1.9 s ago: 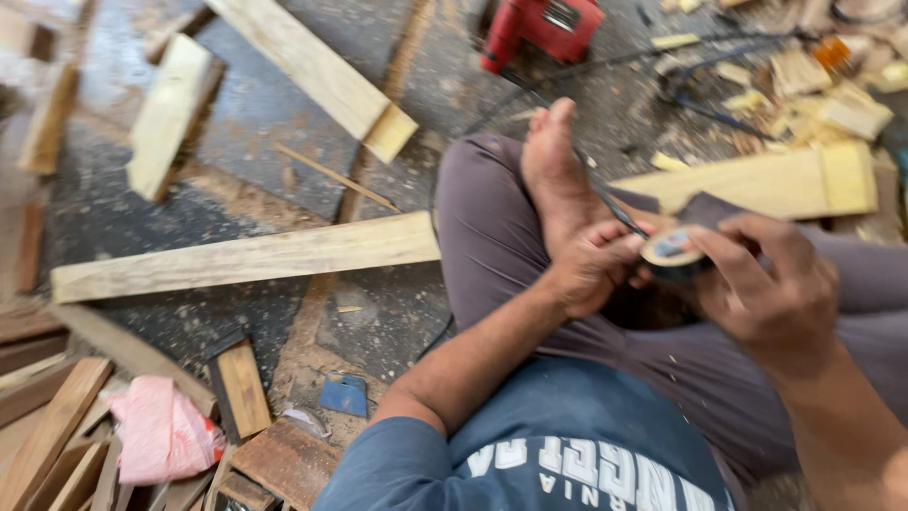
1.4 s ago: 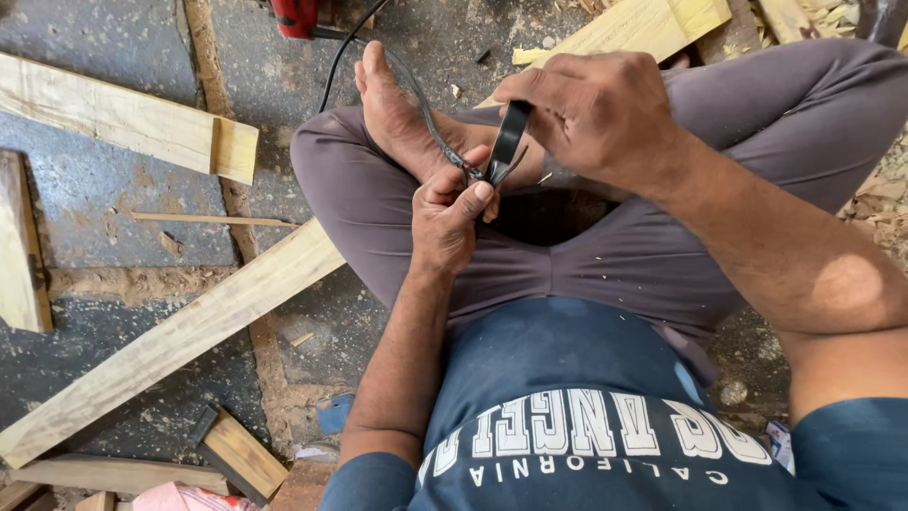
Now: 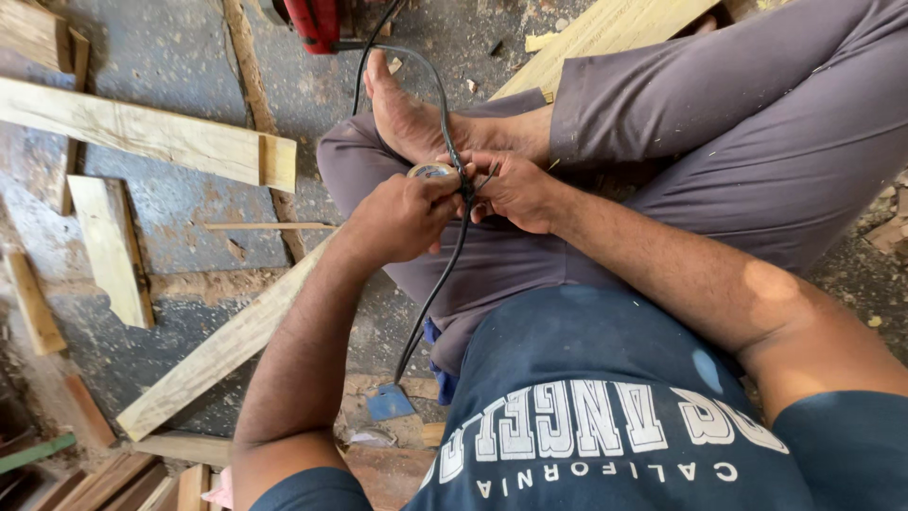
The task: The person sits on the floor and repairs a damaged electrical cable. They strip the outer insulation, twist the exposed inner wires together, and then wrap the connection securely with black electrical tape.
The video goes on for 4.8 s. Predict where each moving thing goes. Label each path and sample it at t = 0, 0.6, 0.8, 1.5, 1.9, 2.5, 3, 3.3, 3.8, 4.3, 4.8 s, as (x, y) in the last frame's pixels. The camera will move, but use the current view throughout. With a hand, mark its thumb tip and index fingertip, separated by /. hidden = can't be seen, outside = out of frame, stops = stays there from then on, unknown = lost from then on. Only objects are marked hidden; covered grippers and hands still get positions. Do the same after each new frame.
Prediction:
roll of black electrical tape: (431, 176) (498, 207) (535, 210) (545, 199) (544, 162) (514, 141) (537, 150) (510, 149) (514, 136) (517, 135) (515, 165)
black electrical cable: (467, 187) (517, 178) (549, 165) (539, 165) (530, 180) (516, 170) (520, 151) (497, 154) (499, 129) (512, 104) (502, 123)
left hand: (457, 204)/(460, 199) (494, 177)/(507, 165) (537, 166)/(555, 173) (533, 168)/(546, 167) (524, 186)/(524, 190) (504, 179)/(512, 184) (516, 154)/(523, 167) (490, 158)/(493, 165) (490, 133)/(495, 142) (497, 98)/(500, 109) (485, 118)/(489, 124)
right hand: (465, 182)/(442, 167) (526, 180)/(505, 193) (565, 182)/(550, 172) (552, 207)/(542, 190) (534, 148)/(551, 129) (507, 152)/(506, 140) (667, 330)/(765, 130) (437, 382)/(386, 205) (512, 329)/(490, 249) (541, 156)/(514, 142) (542, 188)/(512, 160)

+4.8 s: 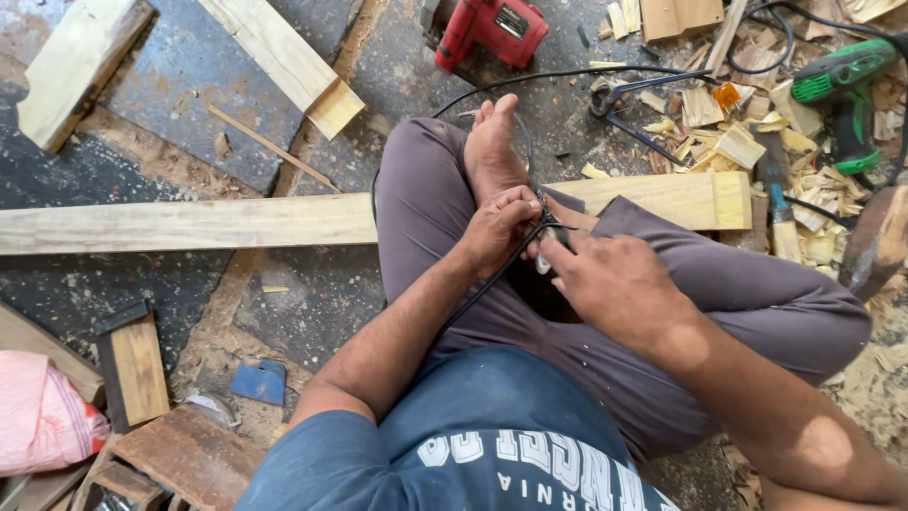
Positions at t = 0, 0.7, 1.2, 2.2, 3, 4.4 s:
roll of black electrical tape: (550, 253) (573, 243) (551, 225) (643, 248) (627, 261) (610, 266)
black electrical cable: (543, 217) (561, 220) (511, 208) (595, 270) (567, 282) (529, 250)
left hand: (533, 205)/(534, 211) (554, 221)/(563, 181) (515, 210)/(532, 199) (586, 277)/(607, 245) (559, 288)/(580, 264) (520, 252)/(519, 257)
right hand: (559, 281)/(551, 248) (552, 264)/(584, 219) (528, 255)/(571, 200) (625, 274)/(651, 227) (623, 257)/(630, 239) (633, 273)/(619, 281)

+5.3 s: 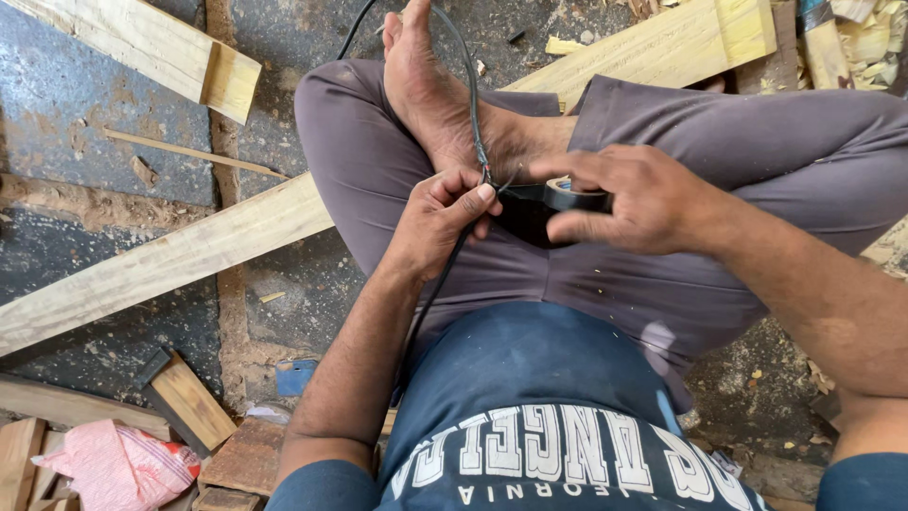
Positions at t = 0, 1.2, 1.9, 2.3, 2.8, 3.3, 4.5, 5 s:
roll of black electrical tape: (575, 194) hidden (460, 147) hidden hidden hidden (632, 89) (635, 106)
black electrical cable: (490, 183) (502, 192) (493, 146) (488, 157) (537, 143) (579, 131) (651, 76) (680, 240)
left hand: (485, 187)/(488, 192) (493, 197)/(502, 209) (490, 158)/(503, 167) (483, 161)/(494, 174) (528, 145)/(542, 158) (573, 142)/(569, 157) (644, 95)/(680, 29) unknown
right hand: (555, 226)/(541, 180) (522, 175)/(514, 138) (487, 144)/(489, 134) (664, 218)/(715, 98) (580, 254)/(631, 139) (572, 166)/(582, 160) (678, 97)/(667, 104) (686, 154)/(675, 164)

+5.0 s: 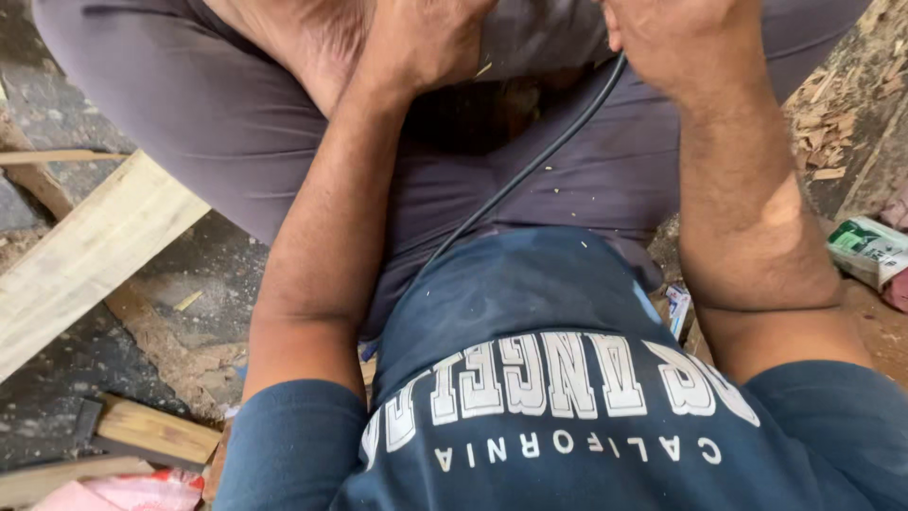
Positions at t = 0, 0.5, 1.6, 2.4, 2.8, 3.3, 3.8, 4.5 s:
black electrical cable: (603, 92) (615, 61) outside outside outside (416, 5) outside outside
right hand: outside outside outside outside outside outside/(414, 15) (413, 44)/outside (450, 20)/outside

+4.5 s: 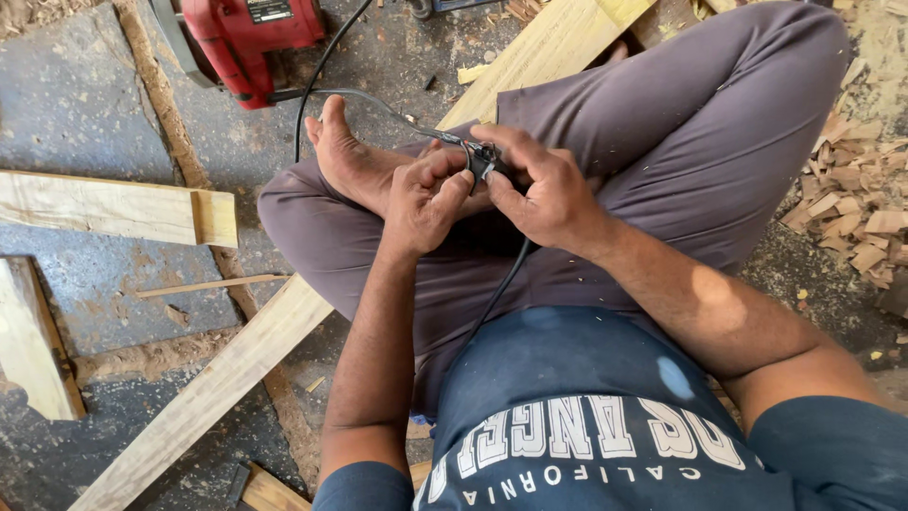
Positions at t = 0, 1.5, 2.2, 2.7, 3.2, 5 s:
roll of black electrical tape: (484, 162) (500, 112) (432, 152) (463, 156) (487, 162) (518, 132)
black electrical cable: (478, 149) (485, 139) (430, 117) (472, 116) (490, 119) (481, 147)
left hand: (465, 172)/(472, 173) (485, 156)/(477, 160) (427, 119)/(438, 83) (467, 128)/(479, 115) (485, 117)/(494, 101) (491, 149)/(493, 158)
right hand: (491, 177)/(481, 131) (495, 114)/(497, 115) (437, 132)/(452, 158) (487, 132)/(467, 140) (508, 135)/(503, 115) outside

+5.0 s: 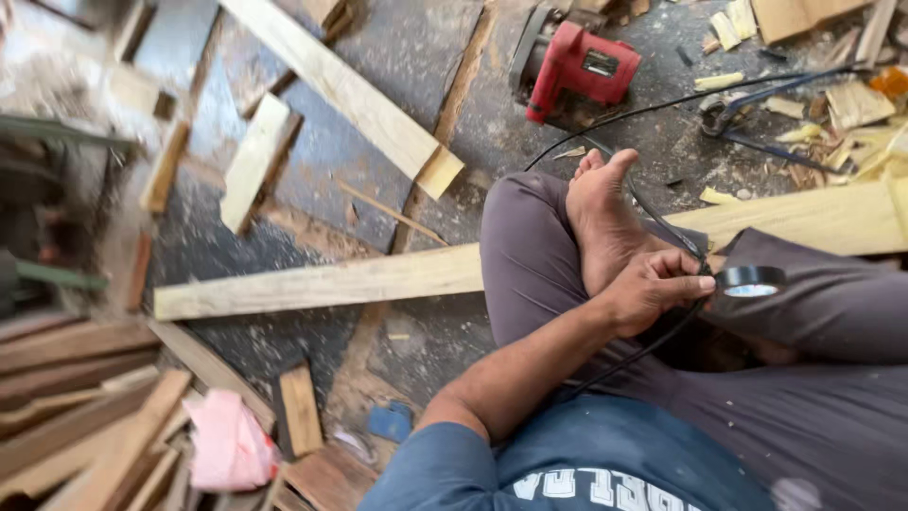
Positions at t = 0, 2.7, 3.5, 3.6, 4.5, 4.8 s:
roll of black electrical tape: (751, 281) (764, 264) hidden hidden hidden hidden
black electrical cable: (704, 270) (708, 267) (689, 281) (686, 286) (670, 270) (667, 268)
left hand: (713, 278)/(707, 285) (696, 258)/(692, 267) (681, 284)/(682, 288) (678, 286)/(678, 287) (636, 281)/(659, 272) (644, 285)/(655, 279)
right hand: outside/(601, 424) (722, 280)/(760, 254) (704, 293)/(712, 270) (702, 295)/(707, 280) (761, 285)/(763, 261) (702, 297)/(711, 281)

